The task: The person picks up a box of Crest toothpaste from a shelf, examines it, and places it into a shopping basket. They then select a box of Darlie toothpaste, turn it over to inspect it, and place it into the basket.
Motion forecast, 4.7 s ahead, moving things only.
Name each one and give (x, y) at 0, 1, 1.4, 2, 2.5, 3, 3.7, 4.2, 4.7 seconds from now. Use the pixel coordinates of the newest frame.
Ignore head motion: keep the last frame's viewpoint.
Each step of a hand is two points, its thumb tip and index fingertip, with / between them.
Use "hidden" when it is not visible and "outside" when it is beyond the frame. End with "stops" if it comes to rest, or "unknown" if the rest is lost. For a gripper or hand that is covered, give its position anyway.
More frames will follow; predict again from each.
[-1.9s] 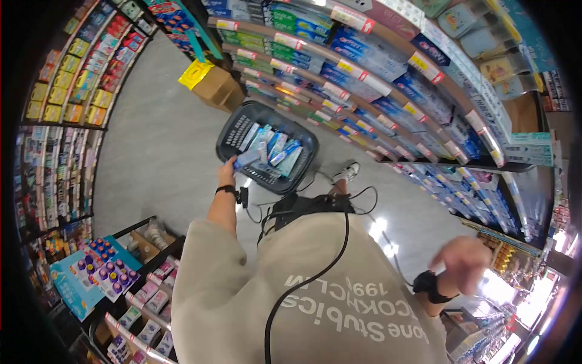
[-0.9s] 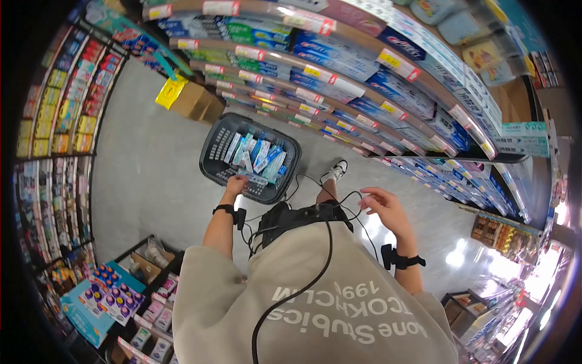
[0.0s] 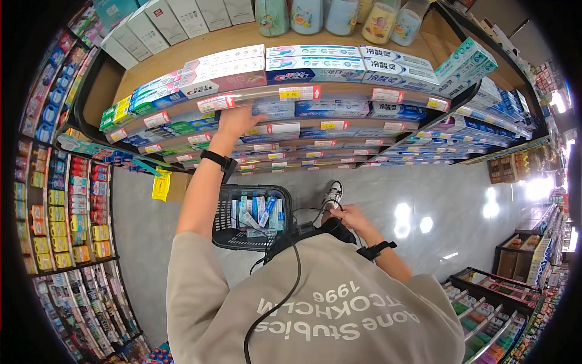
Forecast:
blue and white Crest toothpaste box: (271, 109) (261, 114) (267, 138) (287, 226) (287, 236) (283, 235) (287, 228) stops
left hand: (264, 117)/(254, 95) (262, 118)/(256, 105) (260, 146)/(266, 129) (279, 254)/(271, 228) (272, 272)/(266, 243) (266, 271)/(261, 244) (239, 261)/(237, 256) (242, 257)/(236, 252) (245, 250)/(236, 240)
right hand: (332, 210)/(334, 216) (347, 182)/(344, 190) (353, 185)/(352, 182) (291, 247)/(292, 225) (296, 248)/(291, 229) (292, 249)/(286, 233) (315, 225)/(304, 215) (312, 231)/(303, 220) (311, 235)/(305, 221)

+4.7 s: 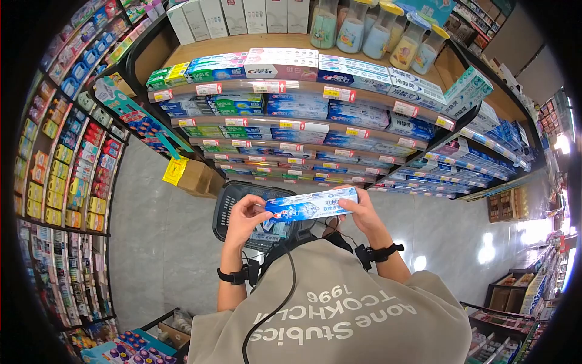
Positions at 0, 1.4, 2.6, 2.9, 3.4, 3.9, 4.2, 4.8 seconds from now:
left hand: (271, 214)/(264, 204) (276, 222)/(266, 200) (277, 223)/(276, 202) (283, 223)/(284, 203) (282, 222)/(283, 203) (277, 222)/(278, 209) (276, 223)/(275, 214) (269, 231)/(274, 207)
right hand: (339, 202)/(333, 193) (345, 205)/(338, 195) (344, 207)/(336, 196) (343, 209)/(335, 197) (341, 206)/(333, 196) (337, 207)/(327, 197) (336, 211)/(327, 198) (355, 218)/(331, 199)

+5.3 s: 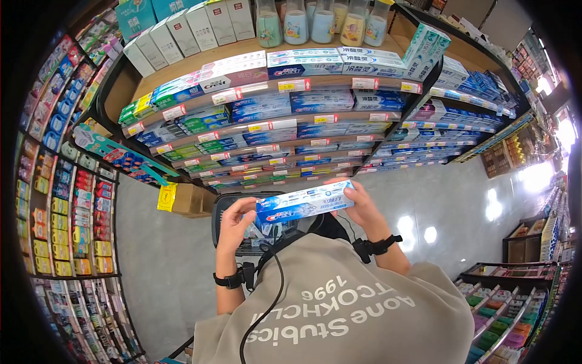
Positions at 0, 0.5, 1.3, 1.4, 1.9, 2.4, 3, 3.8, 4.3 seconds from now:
blue and white Crest toothpaste box: (305, 202) (287, 203) (281, 207) (282, 206) (280, 197) (283, 187) (294, 168) (293, 126) (287, 119)
left hand: (256, 213)/(257, 200) (249, 222)/(240, 206) (245, 227)/(236, 209) (248, 225)/(238, 207) (252, 219)/(237, 199) (252, 209)/(236, 193) (267, 192)/(257, 174) (266, 145)/(259, 138) (264, 140)/(251, 129)
right hand: (346, 189)/(328, 182) (321, 193)/(307, 186) (315, 206)/(301, 191) (315, 205)/(302, 190) (309, 199)/(299, 184) (308, 180)/(300, 170) (321, 152)/(311, 150) (319, 124)/(308, 117) (312, 122)/(306, 106)

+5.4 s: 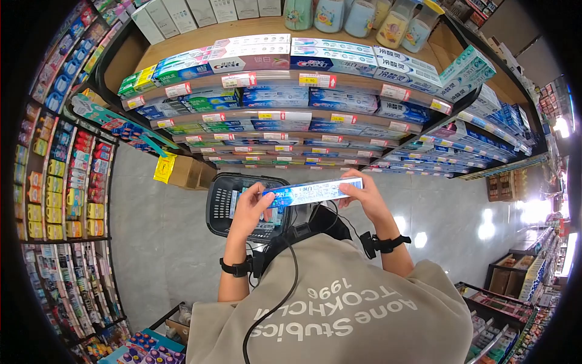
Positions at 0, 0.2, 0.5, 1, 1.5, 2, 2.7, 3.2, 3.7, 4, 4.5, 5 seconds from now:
blue and white Crest toothpaste box: (312, 192) (309, 196) (296, 193) (286, 183) (289, 186) (294, 194) (288, 196) (285, 200) (285, 202) (284, 200) (286, 193) (295, 181)
left hand: (273, 195)/(266, 203) (270, 197)/(264, 206) (253, 192)/(253, 203) (236, 186)/(253, 207) (230, 191)/(254, 216) (245, 195)/(250, 224) (237, 196)/(242, 228) (236, 201)/(242, 230) (237, 202)/(243, 229) (237, 200)/(241, 228) (238, 194)/(243, 220) (248, 182)/(250, 209)
right hand: (342, 186)/(341, 183) (338, 189)/(337, 187) (326, 185)/(325, 182) (316, 190)/(313, 170) (319, 181)/(316, 174) (324, 191)/(322, 189) (319, 196)/(316, 192) (317, 199)/(314, 196) (314, 201)/(313, 197) (314, 199)/(312, 196) (315, 192)/(312, 189) (324, 181)/(320, 178)

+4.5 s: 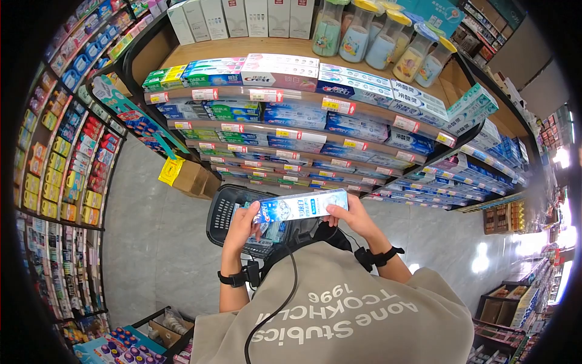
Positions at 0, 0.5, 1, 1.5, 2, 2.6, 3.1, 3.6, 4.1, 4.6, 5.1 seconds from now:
blue and white Crest toothpaste box: (301, 207) (307, 204) (302, 204) (297, 204) (300, 204) (296, 206) (297, 211) (298, 214) (299, 216) (296, 212) (224, 196)
left hand: (256, 202)/(256, 228) (266, 192)/(264, 218) (264, 192)/(263, 219) (256, 195)/(256, 223) (257, 198)/(255, 225) (244, 206)/(243, 234) (243, 211)/(242, 238) (250, 214)/(247, 241) (250, 219)/(248, 245) (257, 224)/(260, 228) (210, 202)/(208, 208)
right hand: (329, 208)/(325, 205) (337, 198)/(334, 196) (334, 197)/(331, 194) (328, 197)/(324, 198) (330, 205)/(328, 201) unknown

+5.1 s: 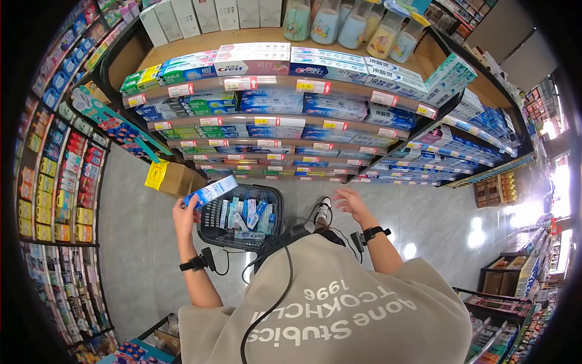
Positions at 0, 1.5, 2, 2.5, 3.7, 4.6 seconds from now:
blue and white Crest toothpaste box: (210, 192) (251, 214) stops
left hand: (195, 197)/(194, 204) (232, 257)/(236, 260) (231, 230)/(233, 232) (237, 244)/(240, 245) (252, 259)/(256, 257) (242, 257)/(246, 257)
right hand: (339, 192)/(336, 193) (342, 228)/(340, 229) (331, 202)/(330, 203) (301, 105)/(306, 97) (305, 101)/(311, 96) (283, 105)/(301, 104)

